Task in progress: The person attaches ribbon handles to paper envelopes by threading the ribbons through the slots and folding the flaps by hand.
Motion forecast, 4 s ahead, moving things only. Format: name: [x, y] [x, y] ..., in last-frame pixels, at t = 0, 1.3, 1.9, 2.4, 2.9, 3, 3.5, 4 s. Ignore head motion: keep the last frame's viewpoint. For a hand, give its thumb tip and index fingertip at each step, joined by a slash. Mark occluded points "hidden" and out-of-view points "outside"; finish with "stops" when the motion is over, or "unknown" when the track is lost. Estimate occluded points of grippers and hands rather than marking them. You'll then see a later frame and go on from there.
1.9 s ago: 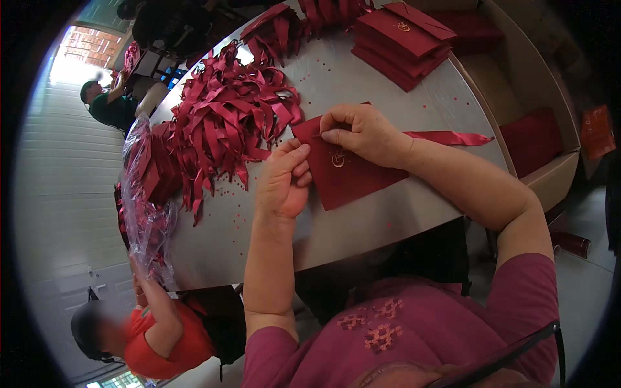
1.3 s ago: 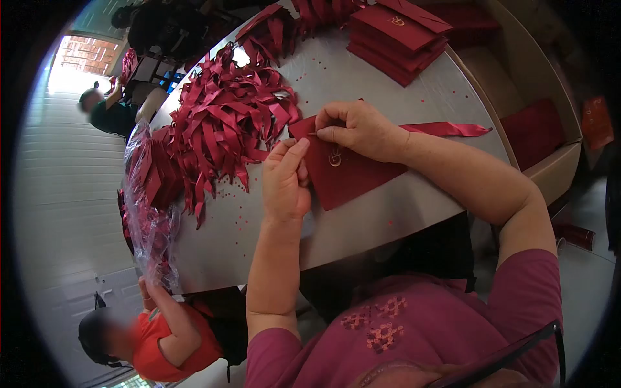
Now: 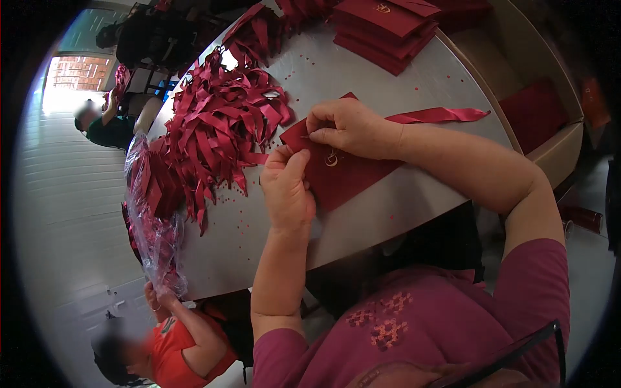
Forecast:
red paper gift bag with gold logo: [342, 159] [341, 167] [341, 167] [341, 167] [340, 171] [341, 171] [348, 170] [353, 167]
red satin ribbon: [417, 116] [415, 123] [418, 122] [416, 123] [405, 118] [404, 118] [405, 122] [407, 126]
left hand: [304, 146]/[299, 146] [292, 151]/[280, 149] [291, 143]/[283, 136] [292, 155]/[280, 148] [287, 152]/[280, 152] [290, 153]/[282, 152] [295, 154]/[294, 148] [310, 156]/[304, 147]
right hand: [317, 138]/[316, 132] [316, 148]/[316, 141] [316, 145]/[317, 138] [318, 148]/[317, 141] [324, 154]/[318, 150] [323, 155]/[316, 151] [324, 148]/[317, 144] [326, 155]/[327, 148]

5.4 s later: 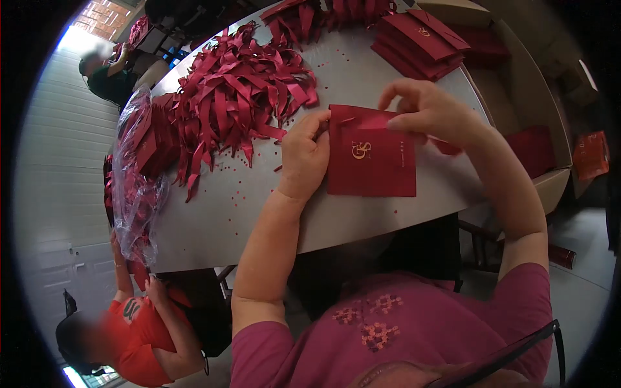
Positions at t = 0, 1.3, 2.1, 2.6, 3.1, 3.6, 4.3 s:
red paper gift bag with gold logo: [372, 151] [377, 141] [373, 136] [376, 135] [375, 136] [377, 136] [376, 143]
red satin ribbon: [412, 130] [387, 63] [385, 90] [392, 90] [388, 89] stops
left hand: [330, 131]/[335, 112] [321, 129]/[331, 114] [336, 148]/[334, 147] [338, 144]/[333, 134] [339, 142]/[336, 130] [350, 163]/[352, 144] [362, 166]/[369, 147]
right hand: [393, 126]/[388, 115] [468, 22]/[457, 10] [365, 140]/[362, 134] [365, 129]/[361, 127] stops

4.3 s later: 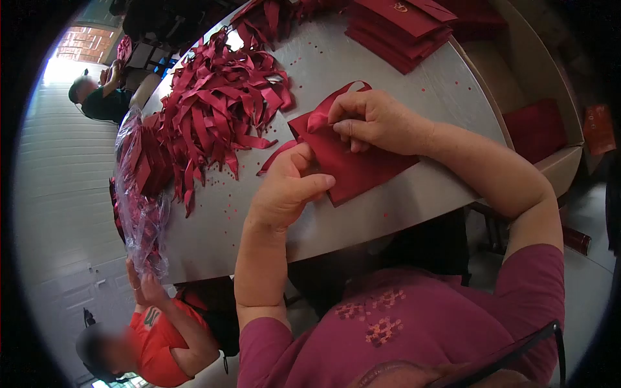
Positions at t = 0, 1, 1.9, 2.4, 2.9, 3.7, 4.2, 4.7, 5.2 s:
red paper gift bag with gold logo: [352, 145] [353, 139] [333, 133] [325, 139] [317, 141] [316, 127] [339, 132] stops
red satin ribbon: [357, 83] [360, 79] [340, 83] [333, 90] [320, 98] [327, 93] [369, 115] [367, 111] [363, 107]
left hand: [335, 176]/[343, 153] [333, 168]/[330, 158] [308, 146]/[310, 146] [307, 149]/[310, 154] [309, 155]/[313, 157] [314, 162]/[317, 153] [318, 159]/[328, 146] [319, 162]/[327, 153] [322, 163]/[331, 147]
right hand: [337, 129]/[332, 128] [338, 122]/[332, 120] [342, 152]/[334, 146] [335, 155]/[330, 152] [335, 166]/[328, 161] [333, 152]/[334, 142] [353, 95]/[365, 91] [342, 89]/[332, 76] [341, 88]/[331, 69]

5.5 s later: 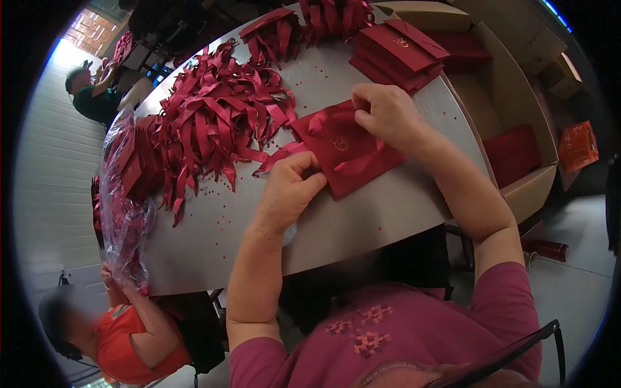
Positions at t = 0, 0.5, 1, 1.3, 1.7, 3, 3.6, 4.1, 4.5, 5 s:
red paper gift bag with gold logo: [347, 147] [343, 150] [337, 150] [336, 151] [336, 149] [334, 158] [334, 161] [332, 163] [330, 166] [328, 170]
red satin ribbon: [376, 139] [370, 136] [356, 133] [358, 137] [356, 137] [359, 146] [340, 138] [331, 143] [321, 164] [296, 182]
left hand: [326, 176]/[336, 166] [322, 175]/[332, 169] [294, 190]/[293, 197] [276, 195]/[274, 195] [286, 149]/[283, 143] [318, 199]/[313, 187] [297, 201]/[292, 199] [283, 202]/[279, 201] [269, 213]/[265, 212] [243, 227]/[241, 224]
right hand: [361, 113]/[360, 104] [343, 103]/[344, 100] [341, 116]/[331, 103] [338, 120]/[327, 107] [337, 121]/[327, 108] [335, 126]/[322, 112] [335, 116]/[325, 113] [334, 112]/[319, 120] [337, 107]/[314, 125] [333, 108]/[314, 130]

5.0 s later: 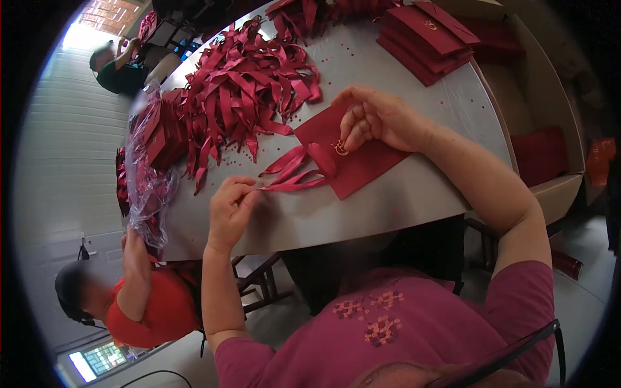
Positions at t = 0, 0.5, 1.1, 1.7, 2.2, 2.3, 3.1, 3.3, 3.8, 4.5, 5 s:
red paper gift bag with gold logo: [351, 147] [350, 146] [311, 61] outside stops
red satin ribbon: [316, 157] [304, 185] [304, 94] hidden hidden hidden hidden hidden hidden hidden hidden
red paper gift bag with gold logo: [433, 27] [433, 27] [433, 27] [433, 27] [429, 22] [427, 21] [366, 132] [371, 134] [356, 133] [356, 122] [362, 132]
red satin ribbon: hidden hidden hidden hidden hidden hidden hidden hidden [288, 58] [474, 23] [420, 124]
left hand: [261, 197]/[258, 194] [322, 136]/[302, 110] [248, 99]/[267, 102] [291, 107]/[296, 117] [293, 108]/[296, 116] [293, 107]/[296, 115] [350, 138]/[324, 117] [351, 146]/[318, 118] [332, 134]/[315, 120] [321, 122]/[318, 111] [322, 129]/[321, 113]
right hand: [354, 85]/[335, 106] [352, 95]/[334, 110] [341, 66]/[331, 47] [289, 18]/outside [426, 33]/[453, 17] [428, 27]/[455, 17] [375, 137]/[395, 122] [335, 85]/[339, 77] [290, 54]/[286, 50] unknown

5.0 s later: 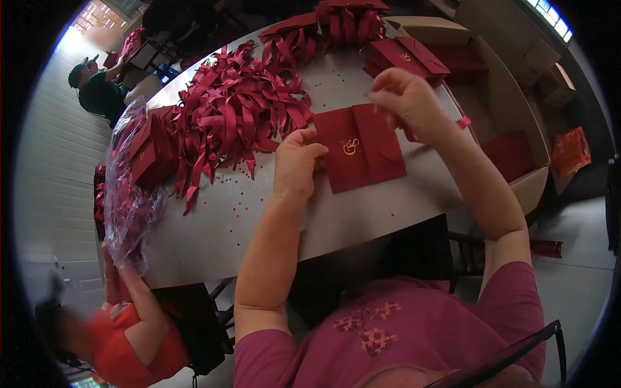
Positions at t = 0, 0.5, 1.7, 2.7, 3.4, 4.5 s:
red paper gift bag with gold logo: [359, 146] [359, 148] [357, 148] [373, 150] [381, 164] [374, 150]
red satin ribbon: [413, 134] [433, 143] [424, 143] [438, 143] [425, 150] [391, 87]
left hand: [325, 144]/[323, 130] [323, 137]/[323, 128] [323, 131]/[326, 126] [333, 138]/[335, 126] [337, 146]/[334, 143] [345, 139]/[349, 131]
right hand: [374, 96]/[375, 95] [349, 132]/[346, 129] [341, 142]/[339, 139] [354, 132]/[351, 127] [363, 138]/[354, 119] [453, 61]/[456, 59]

